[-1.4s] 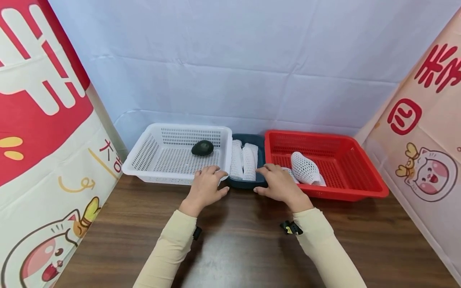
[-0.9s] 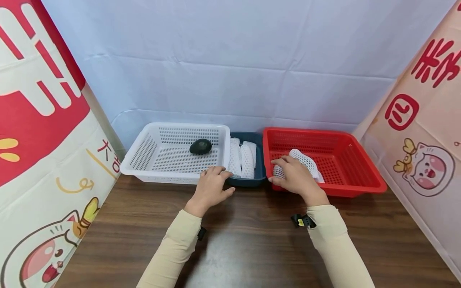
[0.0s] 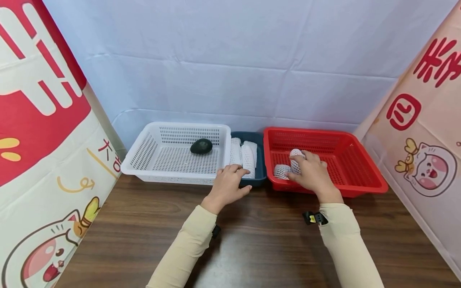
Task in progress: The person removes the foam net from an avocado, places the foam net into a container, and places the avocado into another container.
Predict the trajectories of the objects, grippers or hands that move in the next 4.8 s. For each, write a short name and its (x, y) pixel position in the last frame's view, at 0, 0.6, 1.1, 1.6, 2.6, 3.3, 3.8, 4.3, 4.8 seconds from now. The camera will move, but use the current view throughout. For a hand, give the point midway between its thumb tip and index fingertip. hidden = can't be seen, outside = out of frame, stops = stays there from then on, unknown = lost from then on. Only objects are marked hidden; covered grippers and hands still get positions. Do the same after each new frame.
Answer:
white foam net sleeve: (298, 162) (299, 163) (299, 163) (299, 163) (300, 163) (303, 156) (299, 161) (293, 165) (286, 171)
dark green avocado: (300, 164) (300, 165) (301, 165) (301, 165) (301, 165) (303, 158) (300, 162) (294, 166) (287, 172)
left hand: (255, 179) (265, 179) (271, 178) (276, 178) (279, 180) (276, 170) (271, 175) (263, 178) (258, 180)
right hand: (295, 167) (301, 164) (302, 164) (301, 165) (301, 165) (304, 156) (304, 162) (298, 166) (294, 172)

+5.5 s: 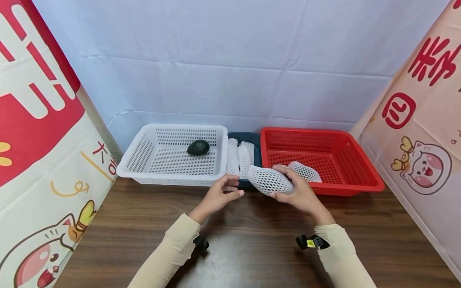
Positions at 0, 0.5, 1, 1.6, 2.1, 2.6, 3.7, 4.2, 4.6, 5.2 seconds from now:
white foam net sleeve: (270, 181) (259, 190) (251, 199) (246, 204) (244, 206) (243, 208) stops
dark green avocado: (271, 181) (259, 190) (251, 199) (247, 204) (246, 206) (245, 208) stops
left hand: (246, 185) (241, 187) (241, 189) (244, 197) (244, 200) (243, 203) (243, 205) stops
right hand: (277, 181) (266, 190) (259, 198) (255, 202) (254, 204) (253, 205) (273, 206) (270, 207) (267, 209) (262, 211)

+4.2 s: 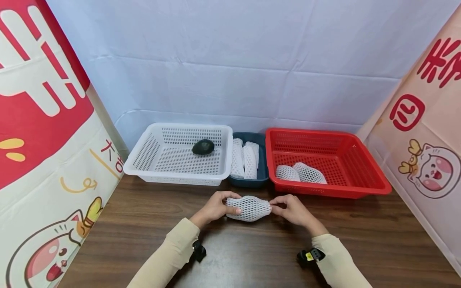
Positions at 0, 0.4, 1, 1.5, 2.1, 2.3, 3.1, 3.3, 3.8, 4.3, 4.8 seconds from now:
dark green avocado: (249, 208) (249, 209) (251, 209) (254, 210) (255, 210) (256, 211) stops
right hand: (274, 207) (271, 209) (267, 212) (268, 212) (270, 209) (271, 210) (269, 208) (267, 207) (264, 207) (265, 208) (268, 210)

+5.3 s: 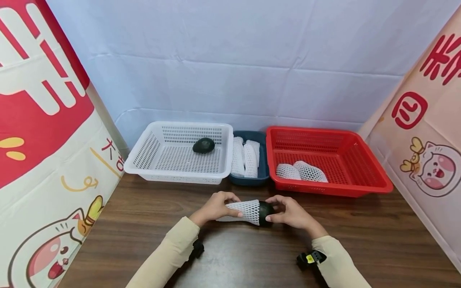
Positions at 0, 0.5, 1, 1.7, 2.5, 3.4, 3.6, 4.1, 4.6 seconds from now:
white foam net sleeve: (241, 212) (240, 212) (247, 212) (247, 212) (240, 211) (226, 210) (226, 209) (228, 209) (229, 200)
left hand: (247, 209) (246, 211) (255, 211) (256, 213) (251, 210) (235, 207) (234, 207) (233, 202) (234, 199)

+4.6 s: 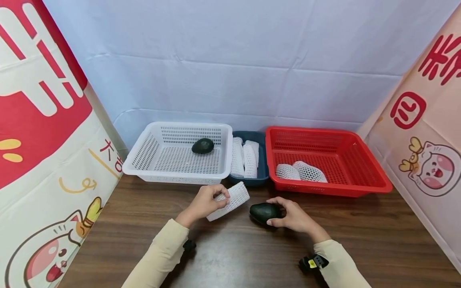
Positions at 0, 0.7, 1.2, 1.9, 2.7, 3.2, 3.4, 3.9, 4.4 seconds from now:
white foam net sleeve: (229, 201) (238, 176) (239, 166) (246, 159) (256, 157) stops
left hand: (234, 200) (239, 178) (243, 172) (250, 163) (260, 161) (260, 162) (258, 166) (258, 182) (257, 195)

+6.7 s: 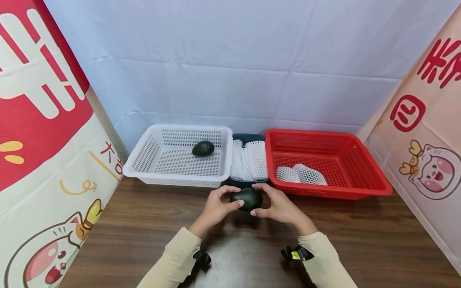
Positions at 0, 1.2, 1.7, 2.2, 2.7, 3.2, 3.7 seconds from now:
dark green avocado: (246, 199) (218, 177) (210, 167) (208, 166) (204, 168) (189, 165) (189, 165)
left hand: (247, 196) (221, 177) (214, 167) (213, 164) (217, 165) (221, 170) (231, 178)
right hand: (258, 199) (250, 195) (244, 192) (240, 190) (237, 191) (239, 191) (249, 189)

